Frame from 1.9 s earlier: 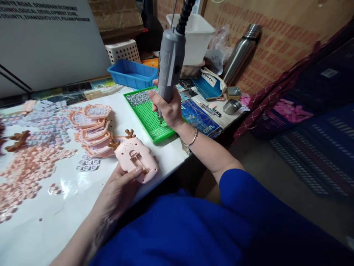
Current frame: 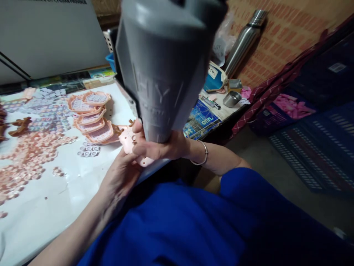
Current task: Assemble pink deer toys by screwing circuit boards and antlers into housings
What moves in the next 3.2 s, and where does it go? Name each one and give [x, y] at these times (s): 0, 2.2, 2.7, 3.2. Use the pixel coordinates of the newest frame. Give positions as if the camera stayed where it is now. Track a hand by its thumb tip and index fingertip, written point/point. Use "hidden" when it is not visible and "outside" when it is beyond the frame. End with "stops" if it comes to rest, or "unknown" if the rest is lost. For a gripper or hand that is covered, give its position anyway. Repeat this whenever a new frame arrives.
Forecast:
grey electric screwdriver: [163, 66] hidden [140, 53] [162, 24]
pink deer toy with antlers: [134, 146] [131, 143] [138, 146] [95, 182]
left hand: [150, 146]/[142, 130] [147, 143]/[138, 124] [149, 145]/[143, 138] [101, 186]/[98, 177]

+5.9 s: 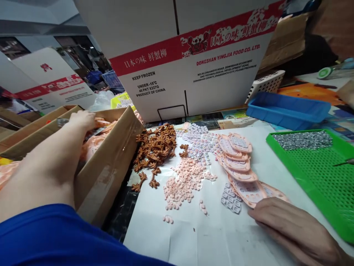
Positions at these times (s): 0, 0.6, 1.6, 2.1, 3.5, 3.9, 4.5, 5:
open pink toy housing: hidden [22, 65] [177, 179] [228, 217] [228, 217] [228, 217] [228, 217] [235, 227]
green circuit board: hidden hidden hidden outside outside outside outside [224, 257]
right hand: [266, 221]/[247, 221] [285, 244]/[269, 246] outside/[285, 253] outside/[287, 260] [256, 224]/[245, 213] [250, 224]/[242, 214] [249, 216]/[248, 221] [254, 229]/[257, 234]

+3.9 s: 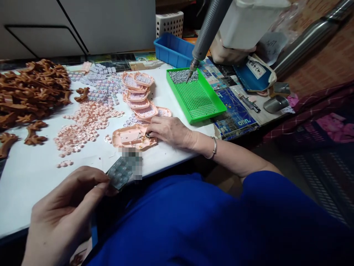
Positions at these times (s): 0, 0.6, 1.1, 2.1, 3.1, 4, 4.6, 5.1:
open pink toy housing: [134, 137] [134, 137] [139, 142] [149, 141] [148, 141] [145, 146] stops
green circuit board: [133, 164] [123, 159] [114, 154] [146, 114] [146, 129] [146, 132] [143, 134] [143, 134]
right hand: [147, 133]/[146, 132] [147, 129]/[150, 135] [149, 135]/[154, 139] [141, 111]/[147, 109] [144, 126]/[136, 116] [144, 128]/[136, 121] [140, 130]/[130, 123] [139, 132]/[127, 126]

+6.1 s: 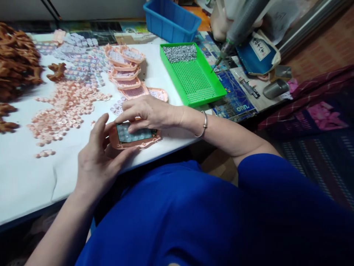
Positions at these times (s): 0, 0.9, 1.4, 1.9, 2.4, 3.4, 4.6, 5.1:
grey electric screwdriver: [246, 18] [246, 18] [246, 18] [246, 18] [246, 18] outside [221, 33] [218, 31]
open pink toy housing: hidden [136, 141] [136, 142] [140, 140] [146, 137] [172, 128] stops
green circuit board: [134, 132] [140, 138] [141, 140] [140, 137] [144, 136] [171, 127] stops
right hand: [124, 130]/[116, 124] [130, 136]/[124, 132] [131, 137]/[130, 133] [128, 133]/[131, 132] [344, 5]/outside [235, 11]/[223, 26] [179, 58]/[178, 54] [176, 66]/[184, 82]

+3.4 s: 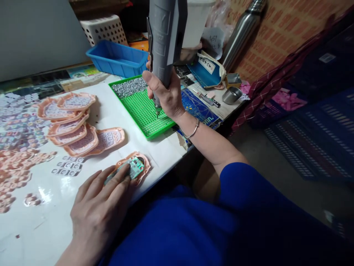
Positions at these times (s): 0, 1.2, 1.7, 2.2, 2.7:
grey electric screwdriver: [165, 41] [127, 85] [117, 89] [145, 58] [169, 31]
open pink toy housing: [130, 171] [117, 173] [116, 175] [118, 180] [127, 178]
green circuit board: [128, 170] [116, 172] [116, 174] [118, 179] [125, 178]
left hand: [131, 180]/[129, 181] [129, 179]/[135, 171] stops
right hand: [136, 62]/[147, 66] [91, 117]/[93, 110] [80, 131]/[109, 136] unknown

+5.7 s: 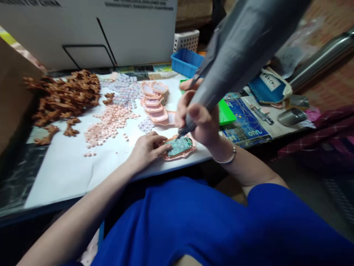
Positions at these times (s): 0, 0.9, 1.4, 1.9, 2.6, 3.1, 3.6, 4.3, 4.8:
grey electric screwdriver: [241, 55] [283, 25] stops
open pink toy housing: [178, 148] [179, 147] [179, 147] [184, 146] [176, 150] [175, 150] [176, 150] [175, 150] [168, 151]
green circuit board: [179, 146] [179, 146] [179, 146] [184, 144] [177, 149] [176, 149] [176, 149] [176, 149] [168, 150]
brown plastic antlers: [109, 98] [124, 98] [177, 130] [207, 135] [188, 145] [188, 147] [188, 146] [187, 147] [187, 149]
left hand: [167, 143]/[165, 143] [124, 108]/[121, 110] [180, 138]/[170, 138] [184, 155]/[187, 137] [173, 159]/[183, 142] [173, 160]/[180, 143] [173, 160]/[181, 143] [173, 160]/[179, 142] [162, 113]/[158, 107]
right hand: [185, 104]/[179, 107] [237, 103]/[253, 81] [205, 136]/[188, 127] [205, 137]/[205, 132] [186, 150]/[180, 145] [186, 151]/[179, 144] [184, 148]/[184, 139] [182, 142]/[184, 139] [175, 158]/[170, 137]

